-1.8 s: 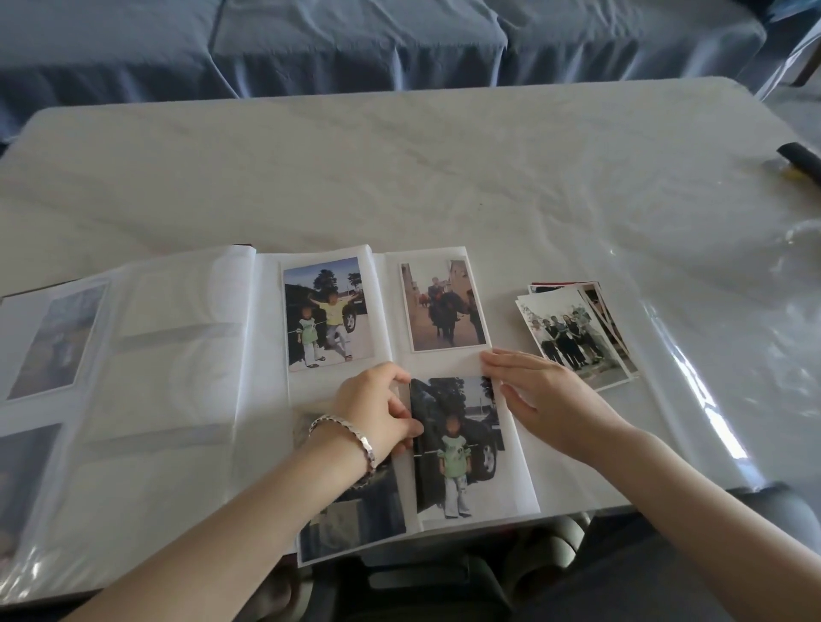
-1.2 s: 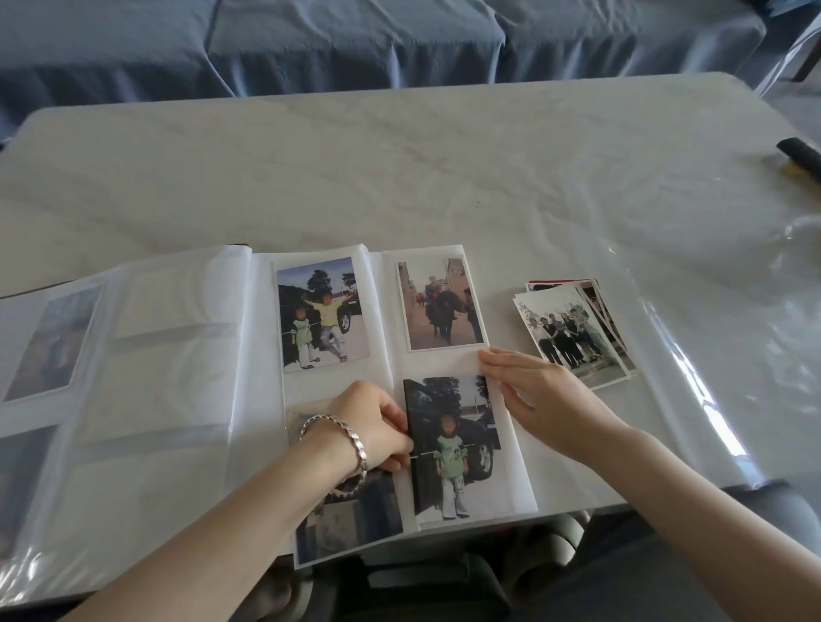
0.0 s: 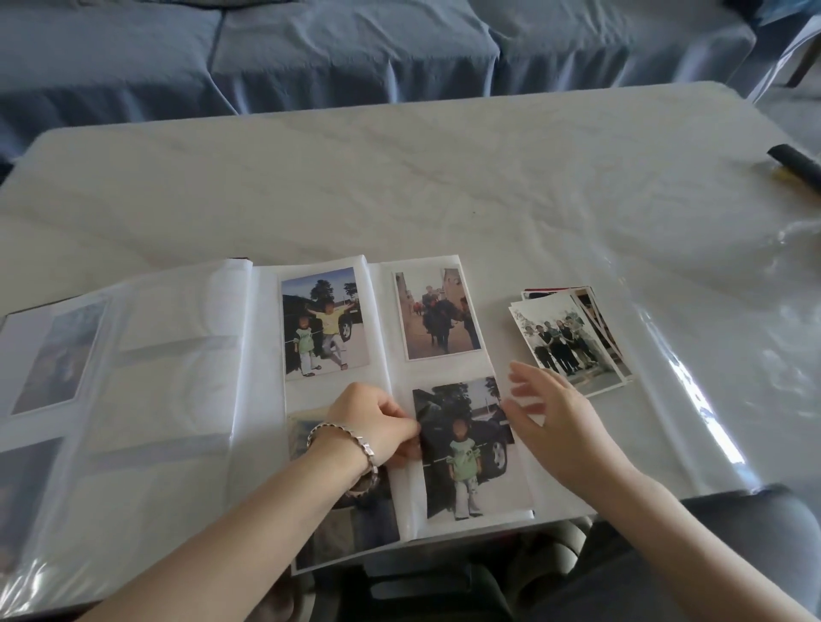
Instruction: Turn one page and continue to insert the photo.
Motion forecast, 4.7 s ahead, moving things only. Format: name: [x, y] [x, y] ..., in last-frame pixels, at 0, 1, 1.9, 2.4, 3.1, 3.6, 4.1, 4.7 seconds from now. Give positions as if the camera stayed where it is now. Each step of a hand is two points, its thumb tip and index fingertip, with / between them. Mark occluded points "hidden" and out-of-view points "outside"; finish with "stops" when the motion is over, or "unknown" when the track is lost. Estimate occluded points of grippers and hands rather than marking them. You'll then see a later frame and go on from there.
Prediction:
white fold-out album page with clear sleeves: [455, 380] [347, 406] [327, 407] stops
black-and-white group photo: [566, 345] [555, 341] [560, 343] [536, 358] [540, 345] [551, 322] [417, 256] [385, 273]
left hand: [416, 426]/[415, 435] [333, 357]/[357, 312] [361, 361]/[349, 306] [361, 360]/[348, 309] [360, 360]/[348, 309] [363, 357]/[349, 309] [362, 355]/[343, 307] [363, 353]/[340, 309]
right hand: [500, 397]/[501, 356] [536, 348]/[551, 320] [565, 354]/[596, 320] [532, 357]/[566, 325] [550, 336]/[561, 332] [571, 306]/[575, 306] [453, 252]/[446, 269] [418, 265]/[408, 273]

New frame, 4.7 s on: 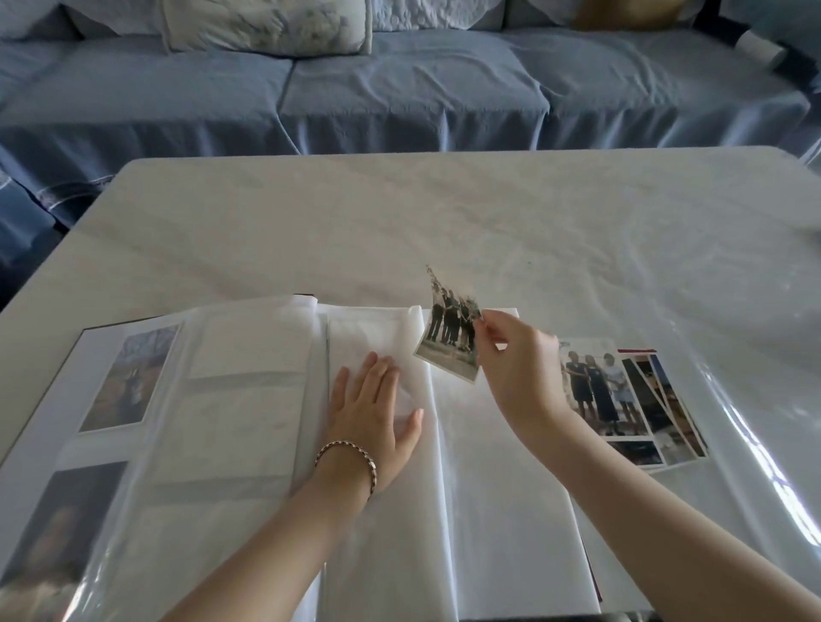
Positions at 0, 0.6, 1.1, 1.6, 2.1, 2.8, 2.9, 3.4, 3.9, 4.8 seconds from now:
black-and-white group photo: [453, 324] [433, 363] [420, 357] [396, 362] [372, 366] stops
photo of three people standing outdoors: [598, 387] [598, 387] [598, 387] [598, 387] [598, 387] [598, 387] [598, 387] [598, 387] [592, 390] [514, 387]
left hand: [419, 401]/[398, 353] [418, 402]/[392, 351] [381, 412]/[338, 343] [381, 420]/[341, 342] [382, 420]/[342, 341] [381, 420]/[342, 341] [382, 419]/[342, 341] [376, 412]/[352, 350] [373, 411]/[350, 350] [368, 407]/[359, 358]
right hand: [486, 319]/[474, 325] [469, 353]/[473, 380] [445, 350]/[449, 331] [428, 350]/[423, 363] [413, 361]/[413, 380] [409, 376]/[411, 388] [409, 376]/[411, 389] [494, 365]/[495, 363] [573, 410]/[631, 385] [534, 382]/[536, 389]

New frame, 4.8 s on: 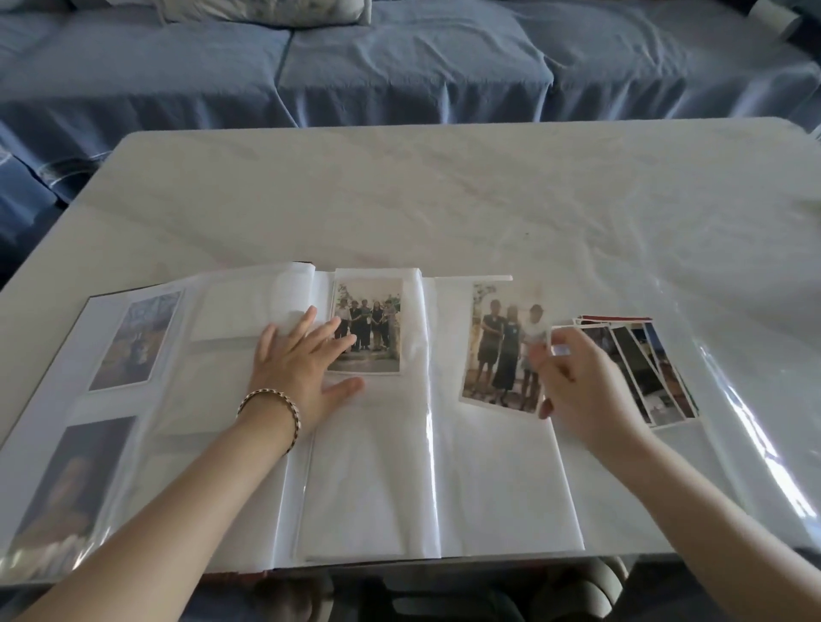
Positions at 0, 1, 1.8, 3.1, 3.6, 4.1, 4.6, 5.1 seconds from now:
photo of three people standing outdoors: [507, 349] [427, 449] [456, 377] [475, 396] [431, 448] [433, 477] [409, 475] [362, 478]
left hand: [365, 371]/[357, 325] [366, 372]/[357, 330] [401, 414]/[385, 346] [413, 430]/[403, 370] [400, 408]/[400, 366] [342, 388]/[366, 359] [338, 386]/[369, 363] [336, 384]/[366, 359]
right hand: [525, 344]/[528, 351] [442, 443]/[460, 475] [482, 394]/[476, 394] [499, 408]/[508, 441] [447, 442]/[449, 474] [446, 482]/[453, 500] [437, 444]/[438, 456] [398, 454]/[395, 469]

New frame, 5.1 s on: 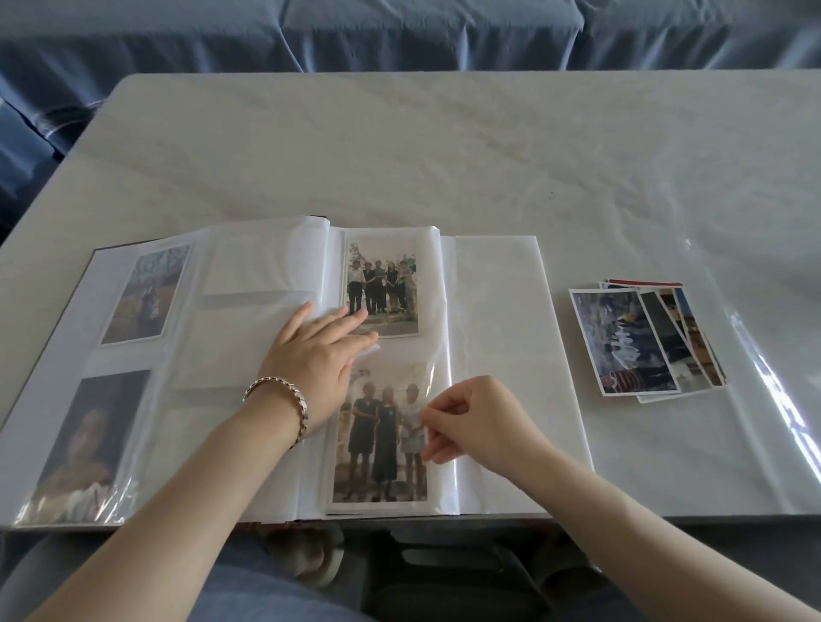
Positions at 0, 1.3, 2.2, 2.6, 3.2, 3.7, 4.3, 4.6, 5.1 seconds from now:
bluish outdoor group photo: [623, 341] [623, 341] [629, 315] [536, 304] [362, 304] [177, 261] [111, 253] [152, 268] [202, 265]
left hand: [354, 342]/[384, 317] [348, 344]/[386, 316] [438, 335]/[437, 305] [542, 303]/[535, 321] [339, 256]/[321, 270] [172, 264]/[164, 257] [84, 281]/[28, 223] [126, 288]/[94, 238] [176, 279]/[167, 246]
right hand: [417, 413]/[415, 427] [418, 402]/[432, 411] [627, 342]/[617, 331] [555, 364]/[549, 336] [413, 251]/[404, 270] [276, 289]/[276, 256] [265, 335]/[263, 297] [269, 340]/[272, 309] [260, 333]/[260, 294]

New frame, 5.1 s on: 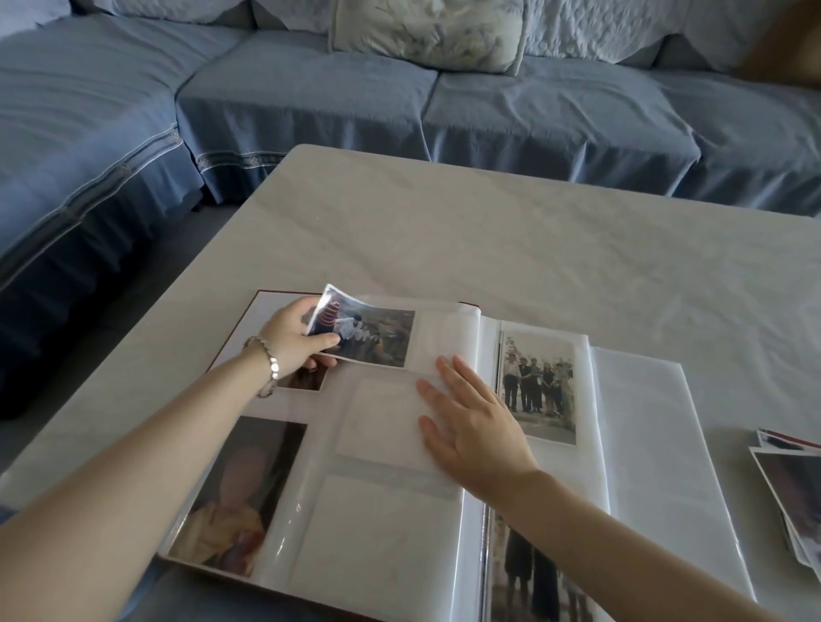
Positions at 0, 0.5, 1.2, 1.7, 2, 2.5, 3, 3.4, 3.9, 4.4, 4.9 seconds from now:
bluish outdoor group photo: [363, 330] [382, 335] [410, 337] [420, 330] [422, 331] [422, 331] [423, 332] [422, 337] stops
dark indoor photo of three people: [798, 507] [798, 507] [798, 507] [798, 507] [798, 507] [798, 507] [798, 507] [798, 507] [798, 507] [798, 507] [783, 488]
left hand: [334, 336]/[332, 304] [333, 331]/[338, 321] [380, 339]/[361, 329] [375, 316]/[363, 312] [377, 320]/[369, 323] [372, 323]/[368, 324] [374, 310]/[367, 315] [360, 318]/[358, 321] [439, 369]/[453, 333] [546, 416]/[547, 387] [572, 446]/[572, 412]
right hand: [418, 412]/[418, 372] [444, 426]/[445, 406] [442, 434]/[442, 410] [455, 434]/[444, 408] [457, 430]/[442, 402] [457, 430]/[442, 403] [457, 428]/[439, 401] [457, 432]/[441, 401] [481, 448]/[458, 424] [688, 482]/[672, 458] [794, 499]/[792, 511]

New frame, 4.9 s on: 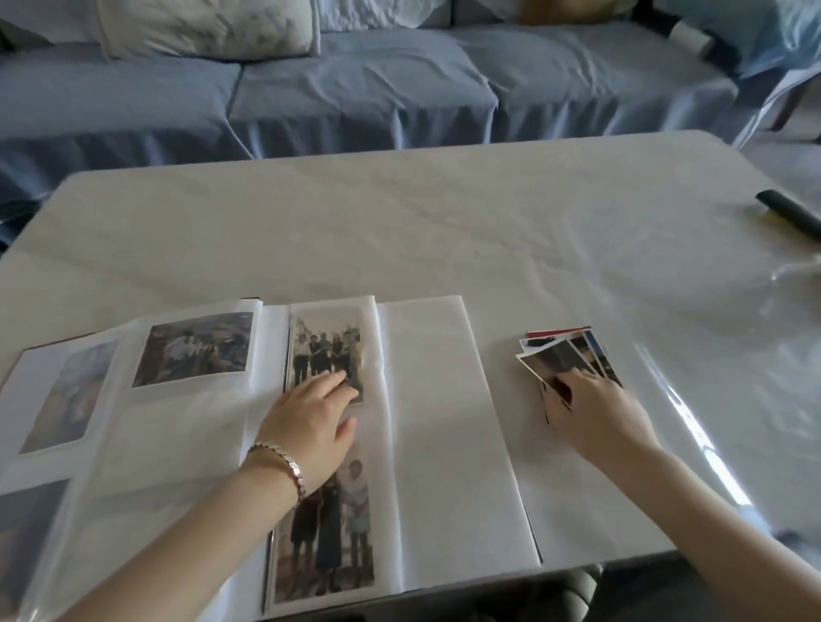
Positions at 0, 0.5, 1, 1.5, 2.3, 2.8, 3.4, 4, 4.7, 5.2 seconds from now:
dark indoor photo of three people: [562, 372] [464, 353] [308, 440] [199, 384] [26, 440] outside [70, 463] [112, 455] [170, 442] [174, 442]
left hand: [358, 402]/[363, 370] [392, 382]/[395, 388] [281, 408]/[262, 419] [165, 410]/[173, 398] outside outside [27, 480]/[8, 416] [34, 459]/[38, 440] [120, 435]/[101, 440] [126, 447]/[93, 469]
right hand: [547, 381]/[554, 390] [500, 372]/[490, 359] [301, 384]/[301, 338] [268, 366]/[258, 375] [220, 383]/[208, 349] [221, 382]/[209, 349] [221, 381]/[210, 350] [227, 371]/[210, 351] stops

